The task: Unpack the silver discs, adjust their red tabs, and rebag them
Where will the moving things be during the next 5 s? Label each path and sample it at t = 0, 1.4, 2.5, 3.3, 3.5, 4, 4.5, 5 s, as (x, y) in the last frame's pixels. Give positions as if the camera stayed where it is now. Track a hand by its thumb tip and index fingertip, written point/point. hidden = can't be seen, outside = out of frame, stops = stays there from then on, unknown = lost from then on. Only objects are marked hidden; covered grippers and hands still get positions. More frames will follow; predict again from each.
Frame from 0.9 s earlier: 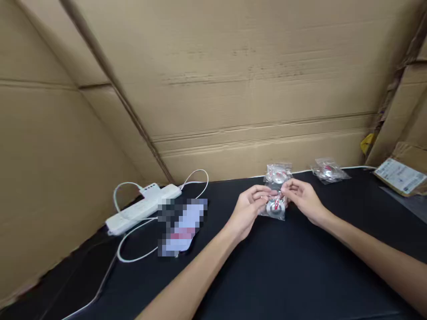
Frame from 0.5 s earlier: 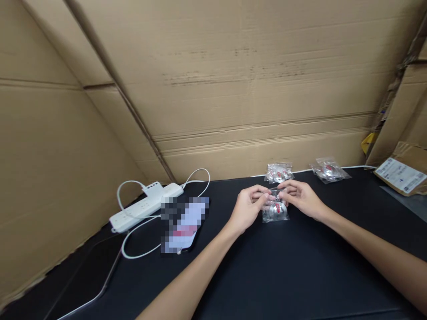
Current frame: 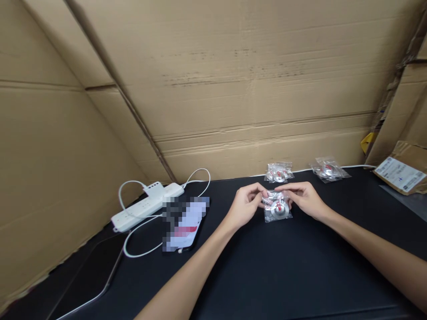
clear bag of silver discs: (276, 206) (280, 218) (276, 216) (283, 188) (308, 170) (319, 170) (312, 172) (311, 172)
left hand: (269, 193)/(268, 199) (279, 207)/(277, 216) (272, 208)/(268, 219) (264, 188)/(266, 194) (266, 191)/(267, 197) (269, 195)/(269, 202) (269, 197)/(270, 203) (271, 198)/(273, 204)
right hand: (281, 193)/(275, 192) (276, 206)/(278, 208) (282, 205)/(284, 210) (287, 189)/(288, 186) (306, 171)/(313, 171) (319, 172)/(324, 167) (315, 175)/(315, 175) (289, 191)/(288, 173)

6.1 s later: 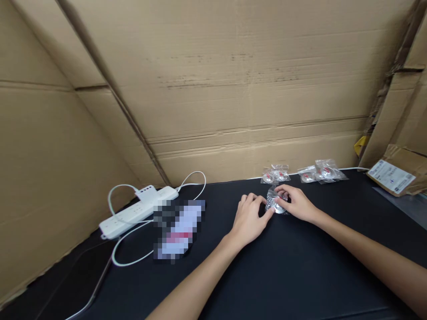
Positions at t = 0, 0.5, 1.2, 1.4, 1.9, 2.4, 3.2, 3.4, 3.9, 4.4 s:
clear zip bag: (276, 200) (274, 207) (264, 193) (260, 190) (263, 189) (266, 198) (244, 193) (240, 191) (237, 193) (233, 194)
silver disc: hidden hidden hidden hidden hidden hidden (281, 190) (279, 192) (275, 201) (275, 209)
silver disc: hidden hidden hidden hidden hidden hidden (281, 191) (280, 193) (275, 201) (278, 209)
left hand: (274, 208)/(269, 206) (277, 206)/(273, 206) (254, 185)/(255, 188) (251, 184)/(251, 188) (257, 185)/(255, 187) (269, 193)/(262, 197) (232, 189)/(232, 184) (226, 192)/(224, 184) (258, 194)/(256, 187) (279, 214)/(278, 209)
right hand: (275, 199)/(274, 193) (275, 191)/(276, 197) (278, 190)/(278, 195) (279, 188)/(282, 188) (276, 192)/(273, 193) (274, 201)/(270, 199) (285, 186)/(288, 188) (282, 187)/(285, 192) (275, 191)/(278, 197) (271, 200)/(277, 204)

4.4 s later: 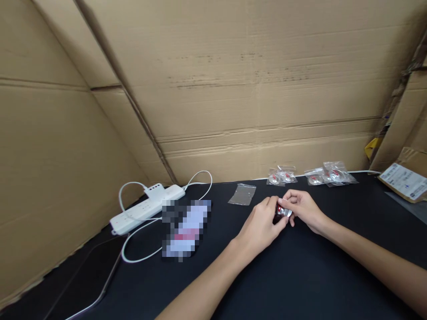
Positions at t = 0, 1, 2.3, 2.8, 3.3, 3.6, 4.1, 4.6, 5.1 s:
silver disc: (282, 211) (266, 210) (266, 207) (266, 207) (266, 210) (264, 208) (264, 211) (264, 207) (268, 207)
left hand: (286, 216)/(285, 210) (264, 200)/(268, 196) (266, 205)/(265, 210) (263, 210)/(264, 211) (265, 207)/(264, 218) (259, 209)/(259, 216) (263, 207)/(261, 218) (255, 212)/(258, 221) (259, 211)/(267, 214)
right hand: (278, 201)/(284, 206) (287, 198)/(286, 199) (284, 208)/(289, 214) (284, 209)/(288, 214) (280, 206)/(292, 216) (287, 205)/(288, 211) (289, 208)/(283, 215) (289, 209)/(279, 212) (290, 208)/(277, 212)

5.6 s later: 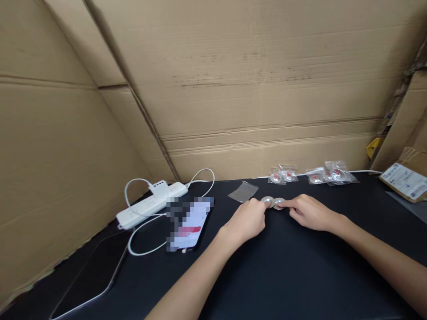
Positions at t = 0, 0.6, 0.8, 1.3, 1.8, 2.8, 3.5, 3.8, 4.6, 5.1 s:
silver disc: (268, 202) (267, 200) (267, 201) (268, 202) (271, 203) hidden (272, 206) (274, 200) (277, 197) (279, 198)
red tab: hidden hidden hidden hidden hidden (289, 212) (283, 208) (280, 204) stops
left hand: (259, 213)/(270, 210) (260, 211)/(268, 206) (259, 211)/(268, 206) (258, 212)/(266, 206) (261, 212)/(271, 206) (278, 216)/(286, 208) (270, 203)/(271, 204) (273, 202)/(273, 201) (283, 203)/(282, 200) (285, 205)/(282, 202)
right hand: (293, 210)/(276, 205) (294, 208)/(277, 203) (294, 208)/(277, 205) (294, 207)/(281, 206) (295, 207)/(283, 209) (290, 213)/(290, 213) (285, 206)/(284, 212) (283, 203)/(280, 206) (284, 200)/(282, 204) (284, 200)/(282, 205)

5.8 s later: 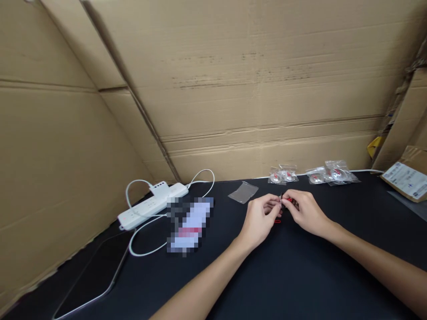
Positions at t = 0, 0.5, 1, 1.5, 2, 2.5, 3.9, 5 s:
silver disc: (280, 201) (279, 199) (280, 197) (279, 198) (279, 199) (277, 198) (261, 205) hidden
silver disc: (284, 201) (284, 201) (284, 201) (284, 201) (284, 201) (284, 201) (284, 201) (283, 214)
red tab: (290, 201) (288, 197) (286, 193) (287, 197) (283, 201) (281, 199) hidden hidden
left hand: (285, 204)/(285, 203) (282, 200)/(281, 202) (284, 201)/(280, 197) (285, 204)/(281, 200) (281, 205)/(280, 203) (280, 202)/(278, 203) (263, 203)/(263, 206) (277, 210)/(280, 210)
right hand: (283, 199)/(284, 206) (282, 199)/(278, 203) (282, 197)/(281, 196) (282, 199)/(281, 202) (282, 201)/(279, 204) (279, 209)/(276, 192) (277, 220)/(277, 224) (281, 204)/(279, 209)

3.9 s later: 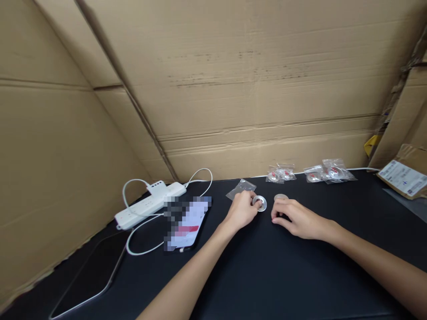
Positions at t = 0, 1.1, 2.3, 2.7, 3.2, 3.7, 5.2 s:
silver disc: (281, 198) (279, 213) (269, 196) (270, 197) (274, 196) (278, 196) (275, 200)
red tab: hidden hidden (282, 192) (277, 199) (278, 195) (283, 192) (283, 200)
left hand: (261, 202)/(261, 205) (275, 209)/(278, 209) (272, 194)/(273, 196) (274, 195)/(277, 196) (282, 197)/(282, 194) (285, 203)/(285, 193) (279, 198)/(277, 198)
right hand: (274, 219)/(275, 222) (279, 203)/(277, 208) (284, 191)/(287, 191) (277, 201)/(277, 200) (280, 197)/(277, 194) (282, 195)/(280, 196) (281, 200)/(275, 203)

